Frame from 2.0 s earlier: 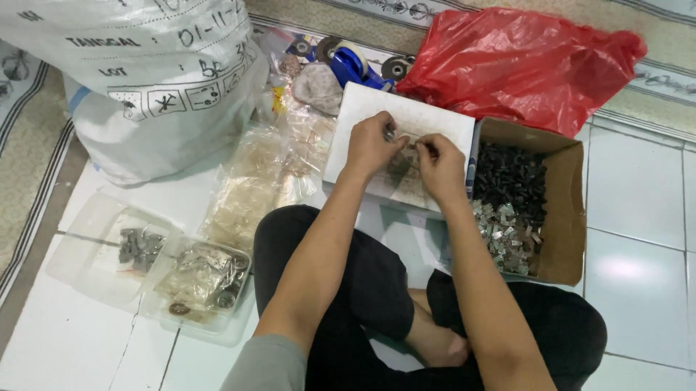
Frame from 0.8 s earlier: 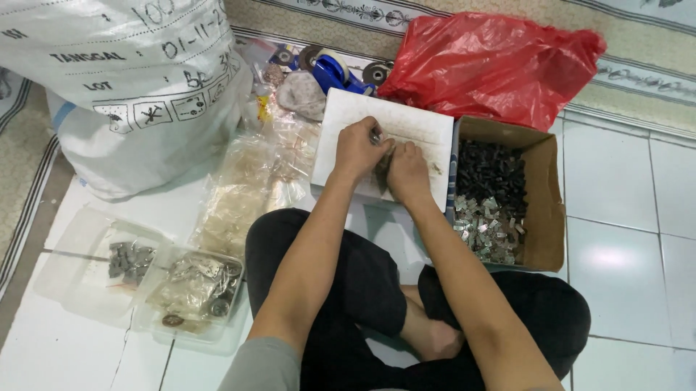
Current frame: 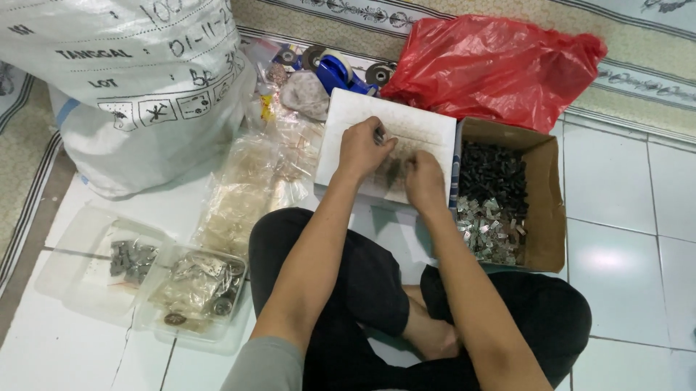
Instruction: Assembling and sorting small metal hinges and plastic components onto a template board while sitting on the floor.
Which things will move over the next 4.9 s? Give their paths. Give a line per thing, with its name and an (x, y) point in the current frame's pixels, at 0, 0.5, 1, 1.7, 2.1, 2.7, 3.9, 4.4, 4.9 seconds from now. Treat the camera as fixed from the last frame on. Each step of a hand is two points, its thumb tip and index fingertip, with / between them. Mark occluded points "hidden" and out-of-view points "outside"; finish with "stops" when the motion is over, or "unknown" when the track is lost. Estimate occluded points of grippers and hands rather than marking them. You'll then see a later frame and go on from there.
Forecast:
small clear bag of metal and plastic parts: (389, 165) (396, 163) (399, 156) (406, 163) (401, 169) (394, 161) (404, 160) (406, 152) (384, 142)
left hand: (394, 143)/(382, 137) (415, 131)/(389, 136) (393, 141)/(398, 130) (406, 133)/(410, 136) (387, 182)/(391, 158) (384, 182)/(383, 152) (405, 155)/(398, 141) (409, 166)/(399, 156) (385, 145)/(376, 138)
right hand: (411, 166)/(408, 165) (431, 185)/(441, 174) (410, 141)/(407, 137) (414, 137)/(412, 138) (412, 174)/(411, 156) (394, 179)/(402, 150) (420, 146)/(415, 150) (409, 156)/(414, 154) (413, 150)/(406, 153)

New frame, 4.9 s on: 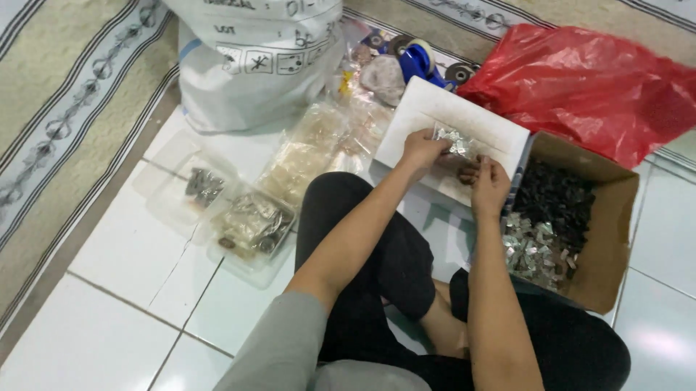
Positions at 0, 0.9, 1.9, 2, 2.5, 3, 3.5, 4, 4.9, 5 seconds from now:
small clear bag of metal and plastic parts: (455, 142) (207, 174) (213, 179) stops
left hand: (455, 145)/(446, 137) (203, 179)/(203, 175) outside outside (541, 245)/(531, 232) (542, 235)/(545, 232) (531, 241)/(530, 244) (533, 245)/(538, 242) (555, 221)/(555, 212) (553, 221)/(552, 211)
right hand: (483, 155)/(474, 157) (470, 163)/(473, 159) (474, 240)/(473, 229) (476, 238)/(477, 226) (577, 246)/(580, 241) (548, 261)/(550, 237) (559, 260)/(554, 250) (571, 264)/(568, 253) (550, 258)/(548, 252) (564, 257)/(560, 251)

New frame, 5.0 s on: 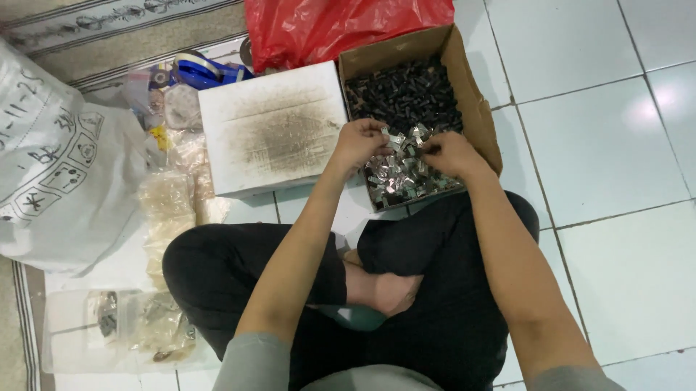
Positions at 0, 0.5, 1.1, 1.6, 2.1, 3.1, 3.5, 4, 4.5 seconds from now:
bunch of small silver hinges: (386, 134) (407, 142) (412, 144) (408, 147) (397, 138) (317, 134) (281, 132) stops
left hand: (387, 138)/(386, 128) (405, 153)/(408, 141) (409, 150)/(413, 140) (412, 154)/(414, 147) (390, 141)/(397, 132) (269, 125)/(271, 109) (404, 166)/(405, 169) (395, 182)/(396, 183) (411, 154)/(418, 150)
right hand: (426, 158)/(425, 152) (427, 147)/(432, 146) (431, 144)/(430, 139) (436, 159)/(441, 154) (423, 134)/(420, 133) (394, 125)/(393, 117) (437, 174)/(447, 162) (436, 175)/(436, 170) (428, 156)/(425, 149)

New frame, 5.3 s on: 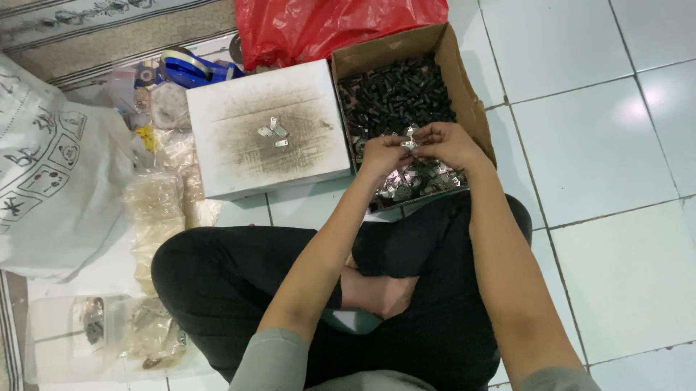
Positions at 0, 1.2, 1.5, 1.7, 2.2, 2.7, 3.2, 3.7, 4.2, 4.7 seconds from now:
few small silver hinges: (409, 140) (290, 127) (279, 136) stops
left hand: (406, 151)/(405, 141) (255, 134)/(252, 118) (331, 148)/(340, 139) (351, 160)/(361, 154) (353, 155)/(361, 151) (352, 154)/(360, 150) (354, 154)/(362, 152) (411, 165)/(415, 155) (400, 155)/(398, 144) (408, 154)/(396, 136)
right hand: (417, 153)/(416, 136) (351, 116)/(338, 103) (405, 165)/(409, 146) (394, 174)/(389, 142) (394, 164)/(375, 150) (397, 182)/(379, 151) (403, 164)/(393, 153) (415, 159)/(409, 148) (420, 156)/(412, 143) (423, 149)/(419, 135)

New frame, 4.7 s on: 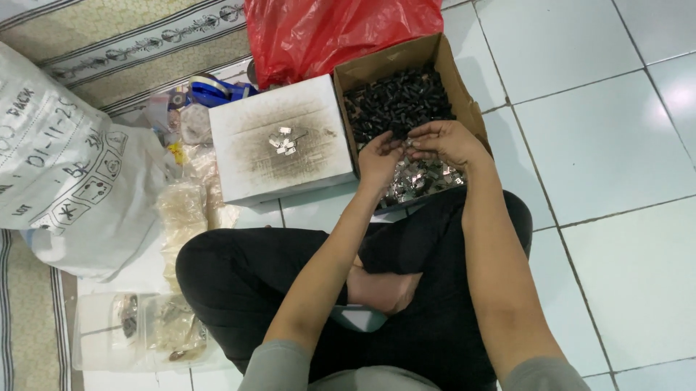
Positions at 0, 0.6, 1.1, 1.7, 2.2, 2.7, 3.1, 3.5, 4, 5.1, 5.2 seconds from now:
few small silver hinges: (408, 142) (401, 141) (306, 130) hidden hidden hidden hidden hidden hidden hidden hidden
pair of small silver hinges: hidden hidden hidden hidden hidden hidden hidden (400, 140) (404, 136) (387, 131) (397, 137)
left hand: (401, 151)/(391, 135) (393, 146)/(397, 136) (298, 136)/(300, 128) (302, 128)/(305, 119) (331, 141)/(335, 136) (337, 143)/(342, 138) (340, 144)/(345, 139) (387, 137)/(389, 130) (395, 141)/(396, 128) (381, 135)/(379, 115) (387, 140)/(386, 116)
right hand: (416, 145)/(413, 133) (412, 137)/(407, 130) (318, 131)/(310, 121) (404, 150)/(404, 138) (397, 174)/(389, 150) (394, 166)/(384, 148) (397, 159)/(391, 152) (409, 143)/(411, 137) (412, 141)/(410, 126) (398, 136)/(399, 128) (411, 142)/(412, 133)

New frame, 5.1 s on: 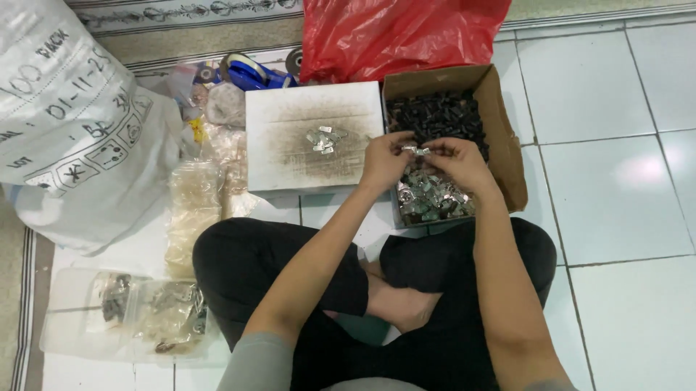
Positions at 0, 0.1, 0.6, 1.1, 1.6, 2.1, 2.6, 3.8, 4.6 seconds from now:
bunch of small silver hinges: (323, 140) (323, 140) (323, 140) hidden hidden hidden (323, 138) (314, 142) (309, 138)
pair of small silver hinges: (416, 151) (423, 158) (440, 154) (339, 136) hidden hidden hidden hidden hidden
left hand: (411, 153)/(413, 134) (415, 160)/(418, 137) (428, 159)/(431, 150) (324, 142)/(328, 132) (320, 139)/(325, 129) (323, 148)/(325, 135) (320, 148)/(323, 132) (292, 129)/(298, 116) (329, 129)/(332, 120)
right hand: (425, 158)/(427, 150) (435, 165)/(436, 156) (454, 158)/(452, 150) (352, 142)/(350, 133) (380, 136)/(375, 127) (335, 145)/(331, 136) (339, 142)/(335, 140) (335, 149)/(333, 145) (438, 188)/(437, 183)

